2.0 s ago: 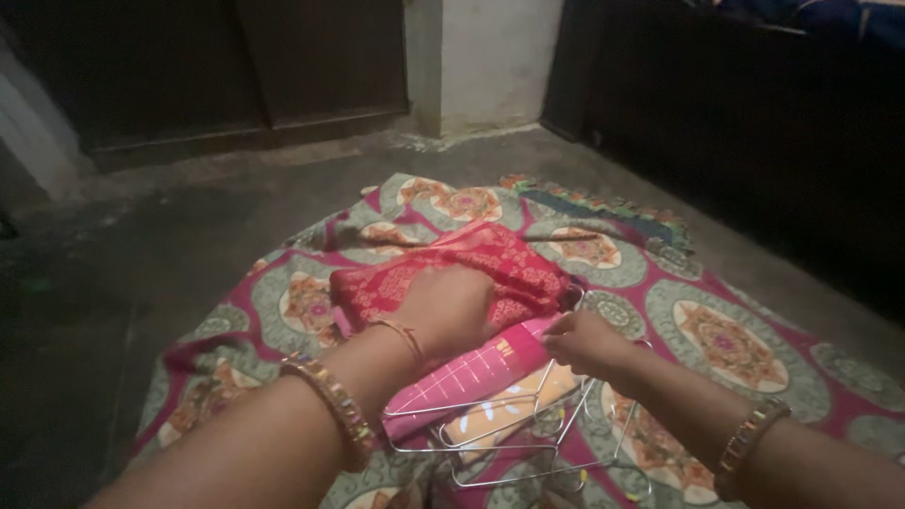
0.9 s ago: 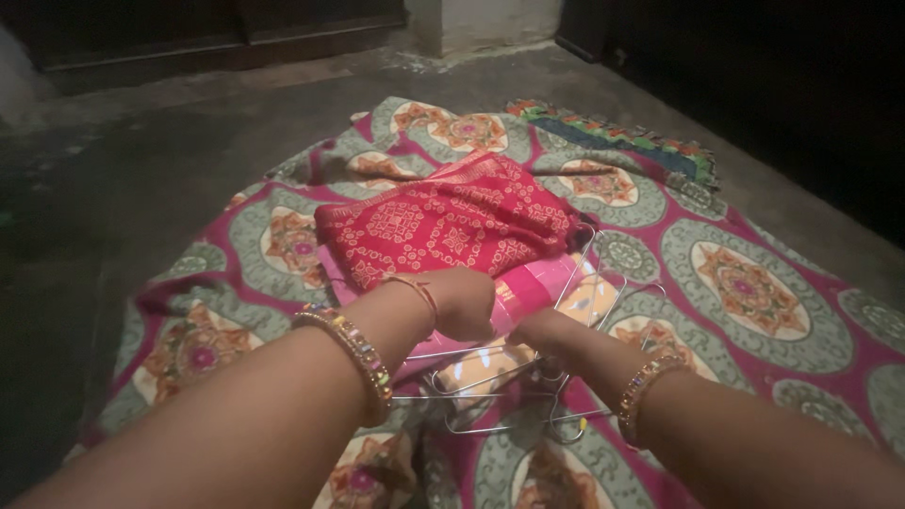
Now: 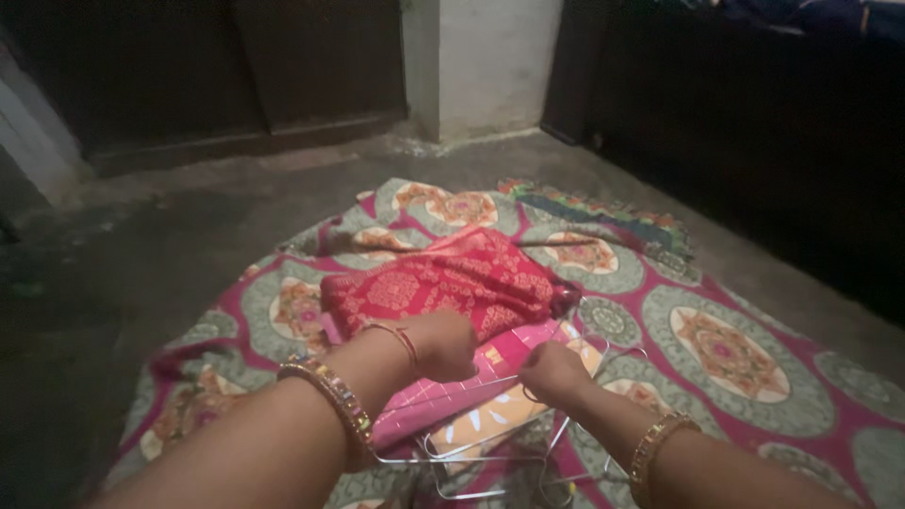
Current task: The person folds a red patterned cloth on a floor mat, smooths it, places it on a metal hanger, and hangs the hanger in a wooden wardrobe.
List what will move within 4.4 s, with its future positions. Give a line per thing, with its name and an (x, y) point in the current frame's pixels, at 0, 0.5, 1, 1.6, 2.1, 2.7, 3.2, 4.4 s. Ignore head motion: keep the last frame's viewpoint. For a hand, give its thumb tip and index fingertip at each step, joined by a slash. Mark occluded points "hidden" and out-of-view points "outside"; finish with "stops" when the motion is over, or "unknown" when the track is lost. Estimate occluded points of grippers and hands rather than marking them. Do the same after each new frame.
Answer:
red patterned cloth: (450, 286) (469, 287) (493, 289) (468, 279) (444, 279) (433, 289) (439, 300) (439, 296)
metal wire hanger: (509, 403) (501, 397) (502, 393) (542, 368) (516, 378) (525, 394) (514, 398) (508, 385)
left hand: (468, 370)/(459, 362) (451, 335)/(436, 335) (481, 340)/(472, 338) (482, 345)/(479, 332) (499, 321)/(504, 302) (508, 293)/(505, 291) (434, 270)/(430, 277) (402, 266)/(394, 268)
right hand: (522, 372)/(529, 374) (527, 379)/(527, 371) (517, 371)/(526, 363) (558, 351)/(566, 346) (550, 385)/(566, 382) (552, 393)/(558, 386) (535, 395)/(555, 394) (501, 256)/(502, 259)

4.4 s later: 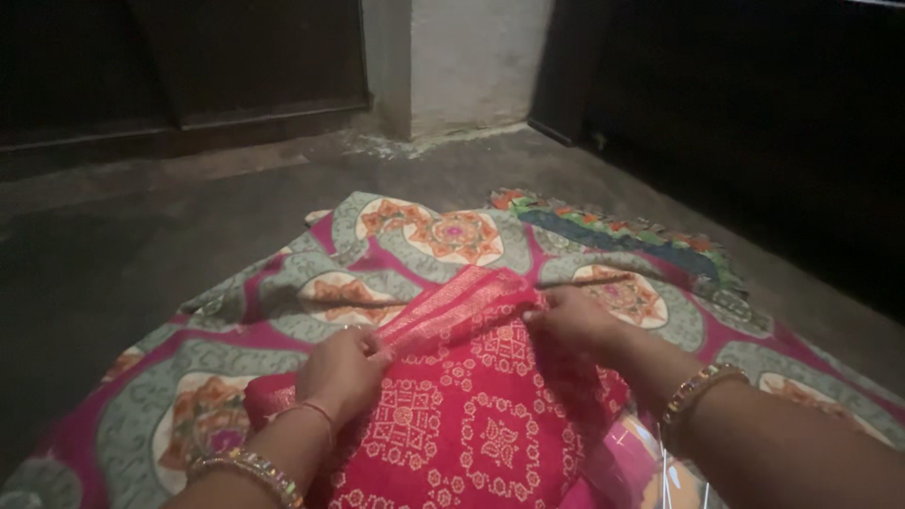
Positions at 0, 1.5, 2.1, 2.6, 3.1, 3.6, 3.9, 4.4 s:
left hand: (390, 356)/(376, 354) (469, 459)/(472, 401) (364, 394)/(348, 352) (434, 477)/(426, 414) (379, 411)/(368, 356) (407, 454)/(405, 395) (372, 419)/(364, 369) (456, 460)/(445, 395)
right hand: (535, 321)/(533, 323) (434, 502)/(448, 424) (425, 491)/(439, 420) (436, 496)/(443, 430) (428, 492)/(439, 430) (420, 490)/(434, 429) (420, 493)/(432, 431) (478, 456)/(466, 403)

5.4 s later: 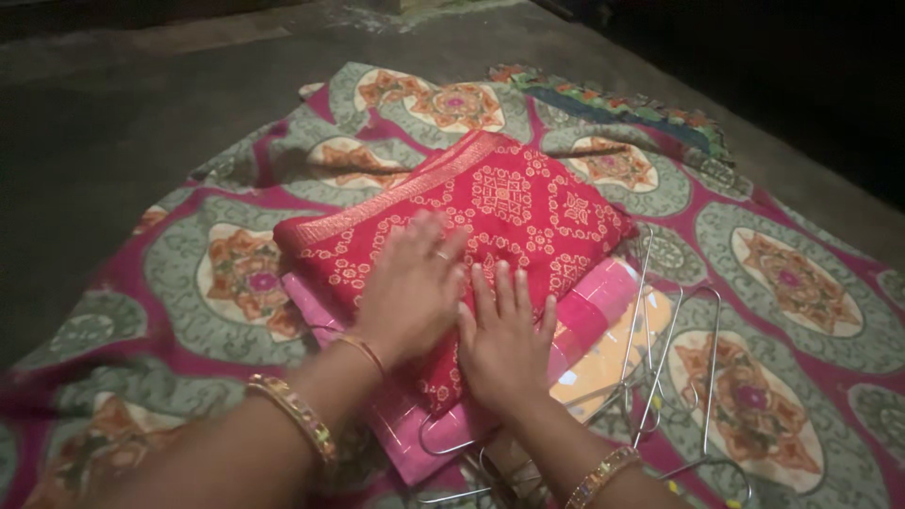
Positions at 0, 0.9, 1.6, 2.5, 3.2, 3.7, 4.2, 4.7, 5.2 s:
left hand: (463, 273)/(459, 225) (453, 304)/(449, 255) (449, 263)/(441, 216) (431, 253)/(428, 194) (427, 294)/(416, 237) (442, 287)/(422, 235) stops
right hand: (464, 314)/(482, 270) (465, 319)/(479, 269) (460, 318)/(479, 270) (456, 318)/(476, 267) (421, 304)/(425, 254) (527, 237)/(533, 200) (499, 252)/(514, 204) (488, 250)/(508, 211) (557, 226)/(581, 204)

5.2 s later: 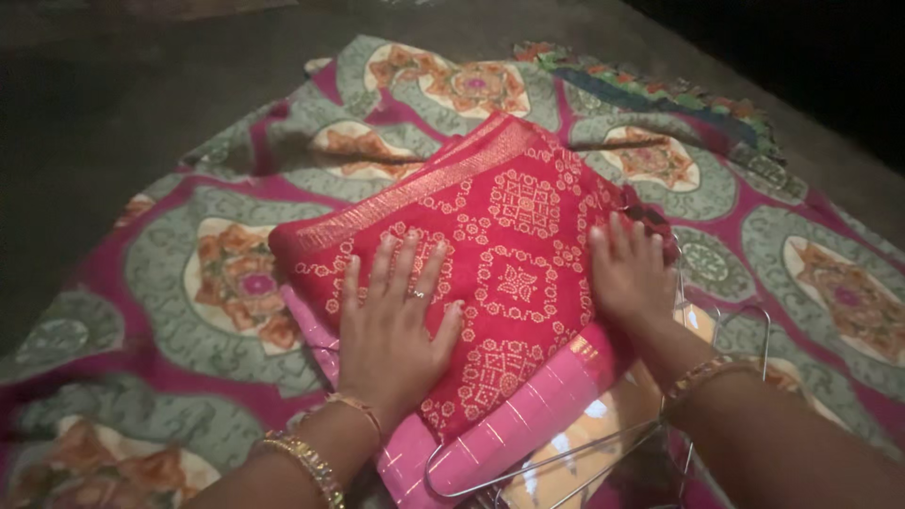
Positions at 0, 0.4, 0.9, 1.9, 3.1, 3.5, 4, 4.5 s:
left hand: (455, 307)/(435, 244) (455, 309)/(435, 245) (352, 252)/(310, 201) (359, 227)/(339, 185) (422, 230)/(428, 174) (482, 261)/(460, 207) (503, 286)/(489, 225) (470, 310)/(434, 238)
right hand: (593, 233)/(621, 207) (516, 276)/(544, 239) (514, 276)/(540, 236) (513, 275)/(538, 236) (512, 274)/(539, 236) (514, 275)/(539, 237) (511, 280)/(537, 237) (470, 283)/(482, 227)

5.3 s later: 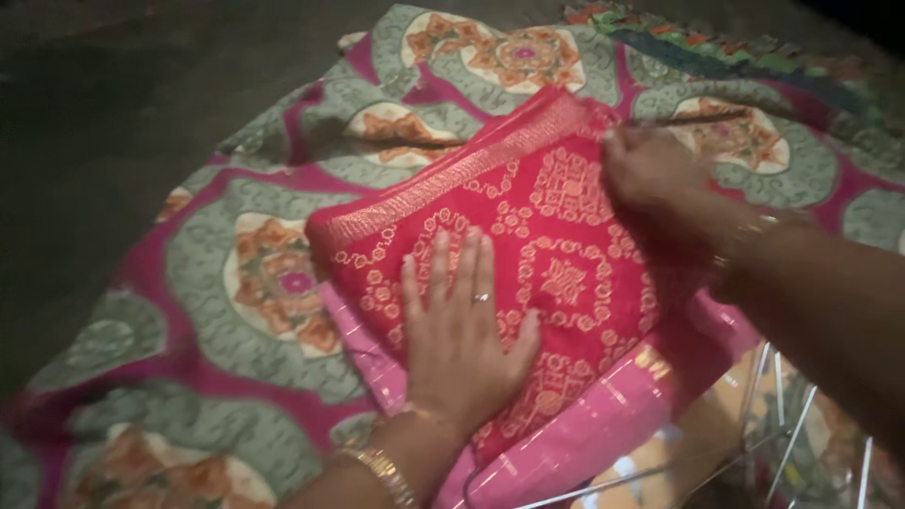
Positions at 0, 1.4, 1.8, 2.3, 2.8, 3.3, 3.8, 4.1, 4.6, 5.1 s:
left hand: (529, 312)/(476, 236) (512, 320)/(479, 244) (531, 321)/(483, 243) (555, 304)/(491, 238) (565, 294)/(538, 221) (442, 222)/(401, 178) (586, 256)/(572, 190) (514, 204)/(472, 163) (608, 290)/(592, 221) (505, 206)/(455, 167)
right hand: (611, 140)/(613, 131) (518, 324)/(513, 265) (629, 225)/(661, 188) (638, 222)/(678, 195) (637, 224)/(674, 196) stops

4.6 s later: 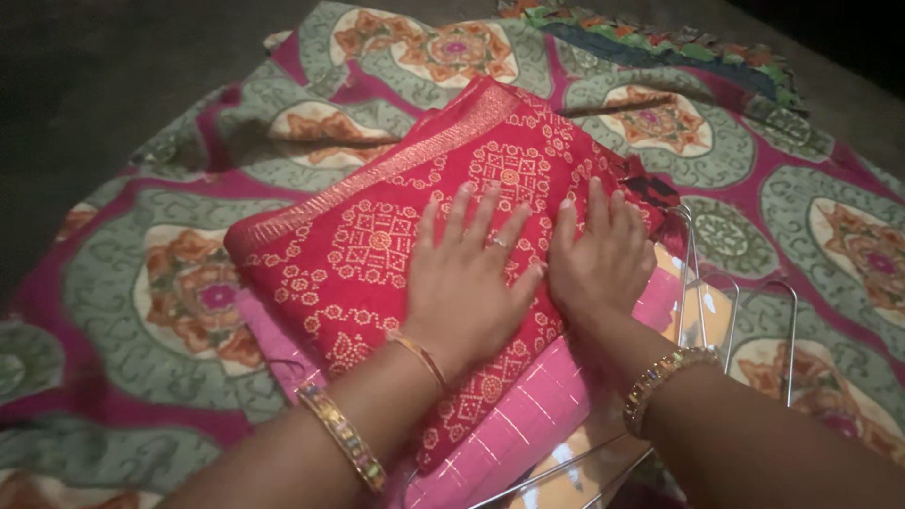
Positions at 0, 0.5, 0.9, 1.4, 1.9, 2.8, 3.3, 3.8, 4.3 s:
left hand: (537, 271)/(518, 205) (432, 195)/(382, 159) (507, 264)/(486, 192) (493, 257)/(453, 187) stops
right hand: (564, 206)/(599, 178) (562, 207)/(598, 179) (567, 205)/(601, 178) (566, 210)/(600, 180) (490, 257)/(488, 205) (405, 207)/(400, 170) (537, 129)/(543, 120) (519, 205)/(514, 162) (517, 223)/(521, 170)

